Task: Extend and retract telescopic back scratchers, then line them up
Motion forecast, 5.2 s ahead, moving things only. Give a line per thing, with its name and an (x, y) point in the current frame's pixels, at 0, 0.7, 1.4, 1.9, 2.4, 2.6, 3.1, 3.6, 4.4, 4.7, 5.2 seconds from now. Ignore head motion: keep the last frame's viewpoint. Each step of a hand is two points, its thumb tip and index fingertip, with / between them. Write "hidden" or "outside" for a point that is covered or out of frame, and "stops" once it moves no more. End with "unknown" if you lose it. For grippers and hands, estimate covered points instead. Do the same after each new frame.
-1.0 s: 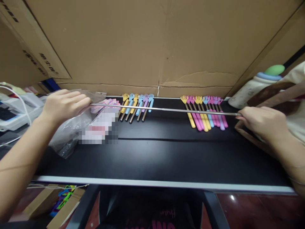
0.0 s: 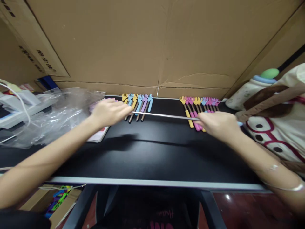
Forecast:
blue telescopic back scratcher: (166, 116) (172, 135) (167, 135) (162, 128) (163, 132) (163, 130) (165, 119) (167, 111) (164, 111) (165, 108) (165, 103)
left hand: (129, 111)/(123, 113) (156, 132)/(150, 136) (157, 133)/(150, 134) (149, 126)/(144, 126) (152, 129)/(146, 129) (156, 130)/(149, 131) (123, 115)/(117, 115) (96, 103)/(86, 106) (81, 102)/(73, 105) (79, 98)/(76, 102) (86, 99)/(83, 101)
right hand: (196, 121)/(206, 123) (166, 136)/(174, 137) (164, 135)/(169, 136) (170, 131)/(176, 130) (168, 132)/(174, 132) (165, 132)/(169, 131) (197, 123)/(203, 125) (236, 118)/(240, 116) (235, 120)/(241, 119) (235, 116)/(240, 115) (232, 110)/(238, 107)

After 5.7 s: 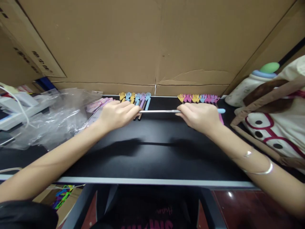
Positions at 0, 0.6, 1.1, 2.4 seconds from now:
blue telescopic back scratcher: (165, 111) (165, 131) (161, 100) (164, 97)
left hand: (126, 109)/(122, 108) (154, 130)/(147, 131) (119, 100)/(110, 103) (101, 95)/(97, 95)
right hand: (187, 109)/(193, 109) (162, 131)/(171, 132) (195, 107)/(204, 108) (221, 102)/(224, 100)

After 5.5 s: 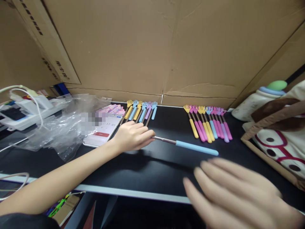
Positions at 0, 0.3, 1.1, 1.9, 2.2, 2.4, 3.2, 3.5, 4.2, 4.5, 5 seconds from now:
blue telescopic back scratcher: (171, 141) (169, 139) (175, 108) (176, 106) (177, 109) (178, 112) (188, 118) (187, 117) (185, 117) (184, 115) (184, 118)
left hand: (154, 137)/(149, 135) (153, 136)/(149, 134) (122, 104)/(114, 105) (103, 98)/(97, 100) (111, 104)/(105, 105) (111, 105)/(108, 105) (119, 111)/(115, 110) (115, 109)/(112, 108) stops
right hand: (177, 151)/(176, 141) (173, 142)/(172, 138) (225, 115)/(226, 111) (242, 113)/(245, 111) (240, 117)/(243, 114) (237, 119)/(239, 116) (235, 118)/(241, 120) (241, 116)/(246, 118) (240, 116)/(244, 118) (243, 115)/(248, 116) (243, 116)/(248, 117)

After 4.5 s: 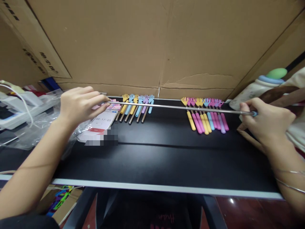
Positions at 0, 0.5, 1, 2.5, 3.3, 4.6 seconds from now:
blue telescopic back scratcher: (181, 107) (182, 110) (180, 120) (176, 103) (173, 99) (172, 103)
left hand: (108, 102)/(105, 101) (108, 105)/(107, 103) (127, 117)/(127, 116) (101, 95)/(92, 99) (104, 96)/(100, 96) (102, 98)/(101, 96)
right hand: (241, 105)/(246, 106) (241, 106)/(246, 107) (217, 117)/(218, 114) (239, 109)/(250, 110) (230, 102)/(236, 104) (231, 107)/(234, 107)

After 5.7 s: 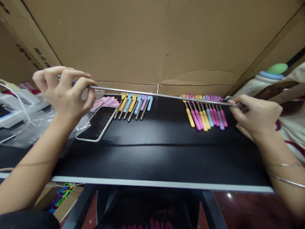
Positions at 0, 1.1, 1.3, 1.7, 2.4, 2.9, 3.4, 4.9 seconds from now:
blue telescopic back scratcher: (168, 97) (170, 101) (170, 101) (178, 103) (179, 103) (181, 104) (184, 103) (174, 106)
left hand: (89, 91)/(95, 84) (98, 94)/(101, 93) (99, 93)/(104, 91) (104, 95)/(111, 95) (108, 99)/(110, 96) (109, 100)/(112, 98) (109, 99)/(111, 95) (116, 102)/(113, 97)
right hand: (230, 103)/(233, 103) (228, 103)/(232, 106) (227, 103)/(232, 106) (230, 101)/(236, 102) (231, 102)/(238, 102) (230, 103)/(237, 103) (233, 100)/(241, 103) (223, 109)/(226, 108)

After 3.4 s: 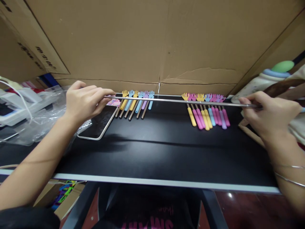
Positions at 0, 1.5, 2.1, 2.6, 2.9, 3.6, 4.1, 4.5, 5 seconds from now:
blue telescopic back scratcher: (186, 102) (175, 104) (180, 110) (171, 123) (168, 117) (170, 131) (174, 125) (176, 124) (178, 120)
left hand: (110, 98)/(112, 94) (117, 100)/(114, 96) (127, 109)/(124, 105) (143, 124)/(142, 121) (137, 116)/(141, 112) (150, 133)/(151, 130) (136, 122)/(140, 109) (104, 118)/(108, 112) (146, 123)/(146, 111)
right hand: (236, 99)/(245, 101) (226, 107)/(229, 107) (220, 106)/(227, 107) (194, 125)/(194, 123) (199, 121)/(196, 116) (188, 134)/(186, 129) (191, 129)/(191, 124) (192, 128)/(193, 124) (195, 124)/(194, 121)

